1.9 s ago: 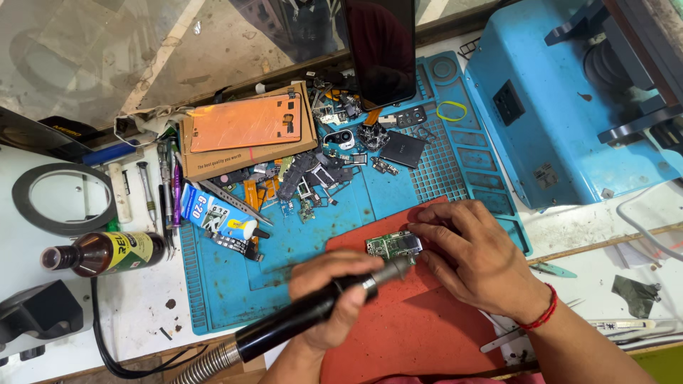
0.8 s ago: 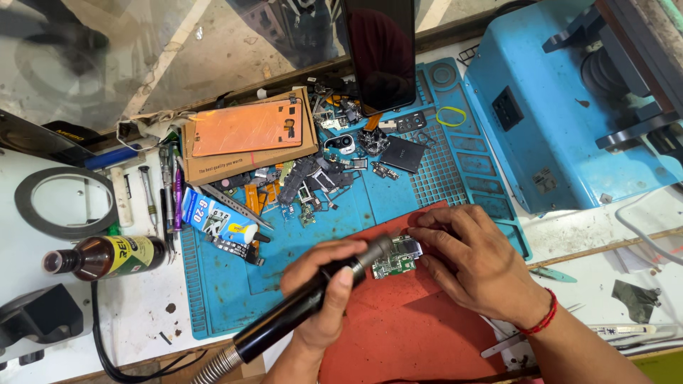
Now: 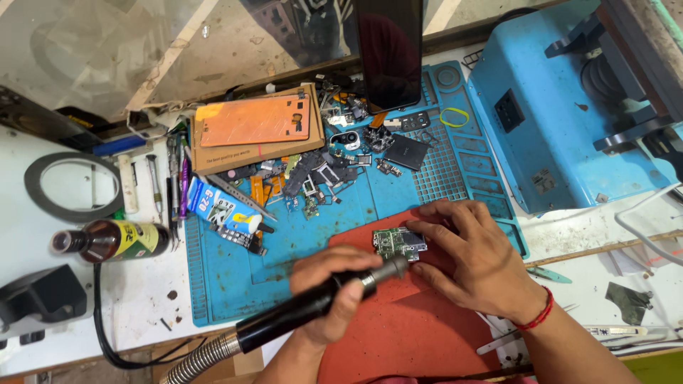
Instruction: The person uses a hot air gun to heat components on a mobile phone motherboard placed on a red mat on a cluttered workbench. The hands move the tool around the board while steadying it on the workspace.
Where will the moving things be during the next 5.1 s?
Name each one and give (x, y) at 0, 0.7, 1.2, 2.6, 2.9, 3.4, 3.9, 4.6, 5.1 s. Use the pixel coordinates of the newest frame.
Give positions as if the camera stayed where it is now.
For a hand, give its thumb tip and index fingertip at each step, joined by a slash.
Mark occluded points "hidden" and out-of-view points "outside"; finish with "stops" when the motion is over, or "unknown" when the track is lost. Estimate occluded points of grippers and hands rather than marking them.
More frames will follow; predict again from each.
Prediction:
black hot air gun: (309, 308) (311, 308) (302, 302) (288, 311) (293, 305) (298, 324) (295, 311) (278, 331) (278, 324)
green phone motherboard: (399, 244) (403, 253) (404, 258) (411, 250) (407, 255) (412, 261) (411, 261) (409, 264) (404, 262)
left hand: (359, 289)/(367, 266) (357, 284)/(363, 265) (338, 266)/(346, 249) (331, 282)/(346, 264) (338, 277)/(352, 261) (345, 292)/(356, 276) (331, 272)/(340, 258) (331, 300)/(345, 283) (316, 284)/(331, 266)
right hand: (419, 269)/(415, 223) (431, 259)/(417, 232) (430, 260)/(417, 235) (428, 269)/(417, 228) (424, 273)/(407, 235) (430, 276)/(404, 238) (430, 276)/(405, 241) (427, 280)/(402, 245) (422, 281)/(401, 239)

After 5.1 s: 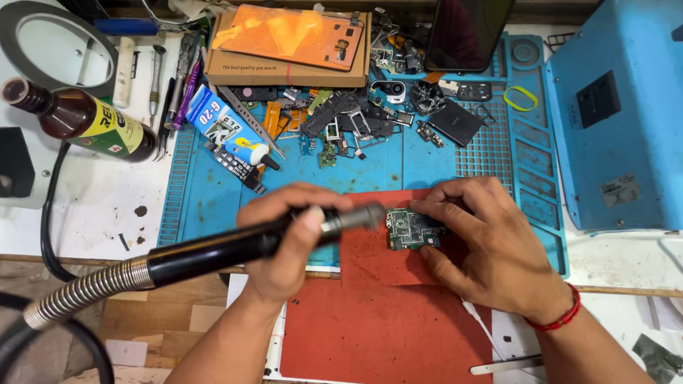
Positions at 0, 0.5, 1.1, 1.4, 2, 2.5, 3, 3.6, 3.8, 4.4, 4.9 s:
black hot air gun: (256, 244) (257, 252) (261, 251) (270, 254) (276, 250) (271, 255) (270, 255) (270, 254) (263, 244) (255, 239) (260, 246)
left hand: (314, 213)/(335, 203) (324, 224)/(342, 210) (337, 237)/(347, 218) (338, 257)/(353, 235) (336, 246)/(350, 223) (332, 242)/(345, 222) (342, 254)/(355, 234) (329, 242)/(347, 225) (321, 233)/(342, 217) (319, 225)/(337, 213) (325, 231)/(341, 213)

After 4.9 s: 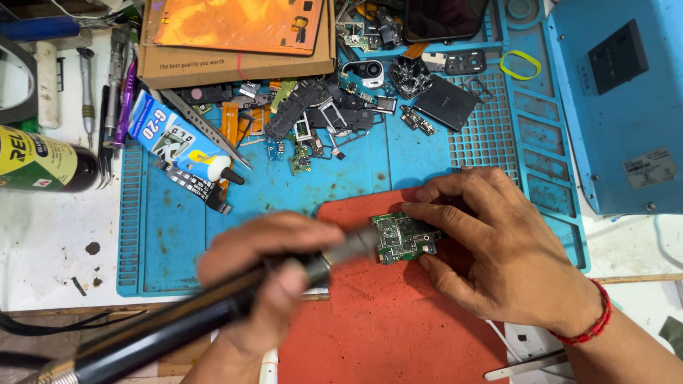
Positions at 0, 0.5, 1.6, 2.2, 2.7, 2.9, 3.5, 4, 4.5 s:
black hot air gun: (224, 304) (232, 305) (229, 308) (221, 268) (215, 286) (210, 301) (205, 306) stops
green phone motherboard: (406, 236) (403, 235) (412, 229) (414, 236) (410, 223) stops
left hand: (300, 274)/(321, 241) (314, 270)/(330, 239) (318, 282)/(335, 258) (310, 224)/(336, 223) (319, 257)/(340, 241) (320, 252)/(334, 231) (323, 253)/(331, 231) (325, 265)/(339, 239) (323, 266)/(334, 236)
right hand: (419, 270)/(411, 207) (417, 267)/(409, 204) (435, 259)/(411, 203) (438, 260)/(417, 205) (434, 249)/(414, 194) (435, 251)/(414, 197) (435, 253)/(415, 197) (444, 249)/(420, 194) (441, 250)/(419, 195)

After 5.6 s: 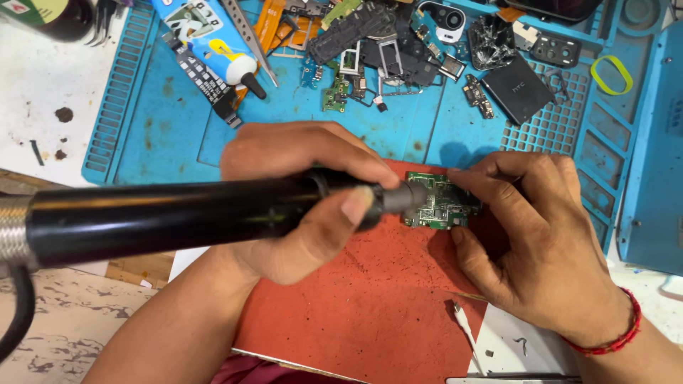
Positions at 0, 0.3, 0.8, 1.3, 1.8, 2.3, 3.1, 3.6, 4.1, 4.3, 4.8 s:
black hot air gun: (219, 212) (225, 223) (234, 211) (238, 231) (232, 231) (221, 225) (226, 222) (228, 228) (232, 215) (236, 217) (243, 222)
green phone motherboard: (441, 201) (434, 205) (430, 197) (424, 212) (424, 204) (428, 209) (442, 202) (444, 203) (447, 210) stops
left hand: (361, 208)/(376, 186) (369, 213)/(387, 195) (370, 211)/(387, 189) (378, 205)/(387, 181) (370, 228)/(386, 200) (363, 202)/(378, 180) (363, 204)/(375, 186) (375, 202)/(385, 185) (371, 199)/(378, 183) (367, 196)/(379, 177) (367, 211)/(374, 185)
right hand: (462, 234)/(461, 175) (451, 241)/(453, 179) (456, 231)/(464, 171) (465, 231)/(457, 179) (459, 228)/(461, 177) (463, 230)/(467, 181) (468, 234)/(477, 180) (464, 238)/(471, 180) stops

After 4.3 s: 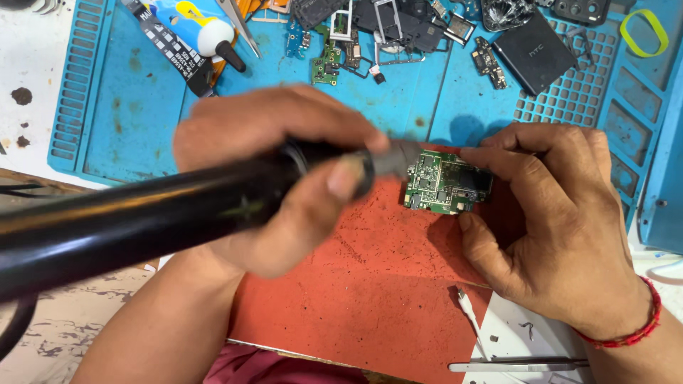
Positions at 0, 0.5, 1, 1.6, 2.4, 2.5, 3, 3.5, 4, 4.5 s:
black hot air gun: (197, 205) (202, 210) (230, 211) (216, 176) (250, 202) (236, 162) (246, 180) (255, 172) (231, 188) (227, 189)
green phone motherboard: (447, 182) (446, 183) (447, 181) (454, 173) (464, 168) (463, 171) (458, 177) (451, 170) (444, 155) (443, 159)
left hand: (350, 173)/(365, 150) (349, 192)/(360, 160) (352, 195)/(355, 167) (357, 182)/(373, 160) (365, 218)/(396, 177) (333, 119)/(356, 100) (361, 165)/(390, 146) (364, 155)/(384, 125) (361, 179)/(382, 153) (353, 160)/(367, 142)
right hand: (468, 217)/(474, 154) (465, 215)/(474, 152) (460, 219)/(481, 156) (472, 205)/(483, 146) (484, 202)/(495, 142) (483, 203)/(493, 144) (477, 211)/(487, 146) (466, 206)/(477, 137) (465, 193)/(479, 134) (471, 192)/(477, 134)

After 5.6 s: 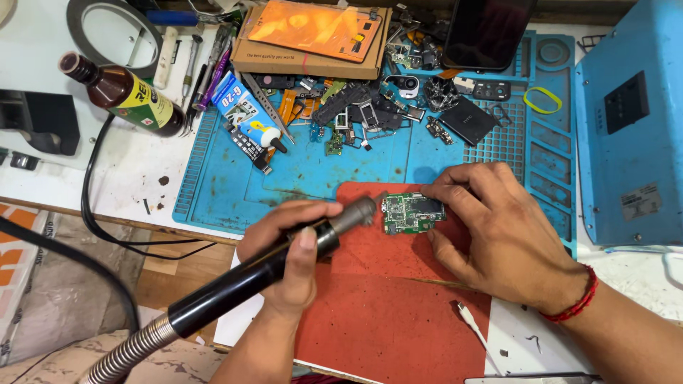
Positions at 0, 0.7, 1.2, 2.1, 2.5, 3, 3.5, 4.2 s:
black hot air gun: (265, 270) (262, 278) (262, 276) (266, 284) (261, 276) (252, 272) (250, 269) (256, 280)
left hand: (304, 235)/(318, 207) (310, 243)/(324, 216) (317, 245)/(326, 218) (321, 256)/(333, 227) (312, 248)/(321, 220) (312, 245)/(324, 218) (311, 241)/(321, 216) (315, 250)/(325, 225)

